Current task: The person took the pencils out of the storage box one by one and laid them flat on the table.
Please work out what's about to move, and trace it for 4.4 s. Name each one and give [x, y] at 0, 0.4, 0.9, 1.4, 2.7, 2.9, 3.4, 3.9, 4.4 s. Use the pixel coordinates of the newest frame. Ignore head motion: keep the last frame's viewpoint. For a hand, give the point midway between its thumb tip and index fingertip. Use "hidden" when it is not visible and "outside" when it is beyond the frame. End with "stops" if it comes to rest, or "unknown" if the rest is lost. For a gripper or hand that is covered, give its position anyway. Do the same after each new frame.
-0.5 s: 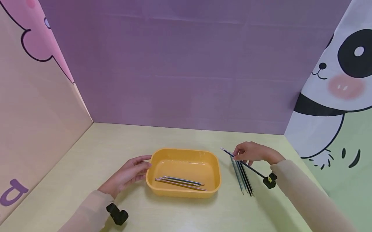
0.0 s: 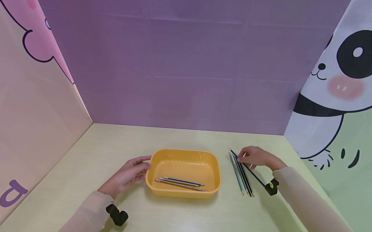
dark navy pencil: [247, 167] [249, 168] [251, 173] [251, 174] stops
right hand: [232, 159] [235, 160] [239, 164] [239, 165] [239, 164] [238, 162] [232, 156] [225, 154] [216, 152]

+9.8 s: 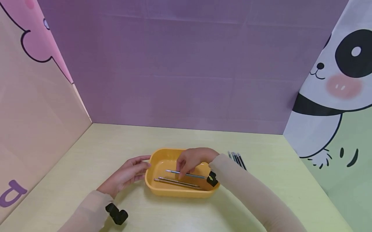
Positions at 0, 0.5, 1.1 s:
light blue pencil: [187, 175] [192, 169] [205, 164]
right hand: [175, 173] [179, 168] [192, 161]

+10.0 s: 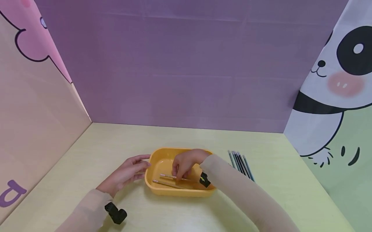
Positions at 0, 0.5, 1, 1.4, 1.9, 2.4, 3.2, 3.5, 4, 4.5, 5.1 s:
yellow pencil: [181, 179] [183, 174] [188, 169] [194, 166] [208, 166] [220, 164] [238, 166] [242, 165] [254, 170] [255, 171] [255, 173]
right hand: [172, 177] [174, 173] [179, 168] [186, 165] [197, 165] [211, 162] [227, 161] [231, 162] [241, 164] [245, 166] [246, 167]

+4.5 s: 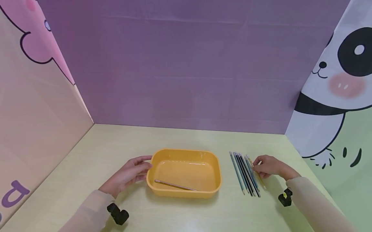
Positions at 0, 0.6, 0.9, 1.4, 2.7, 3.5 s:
right hand: [246, 167] [247, 168] [246, 167] [245, 164] [206, 156] [179, 175]

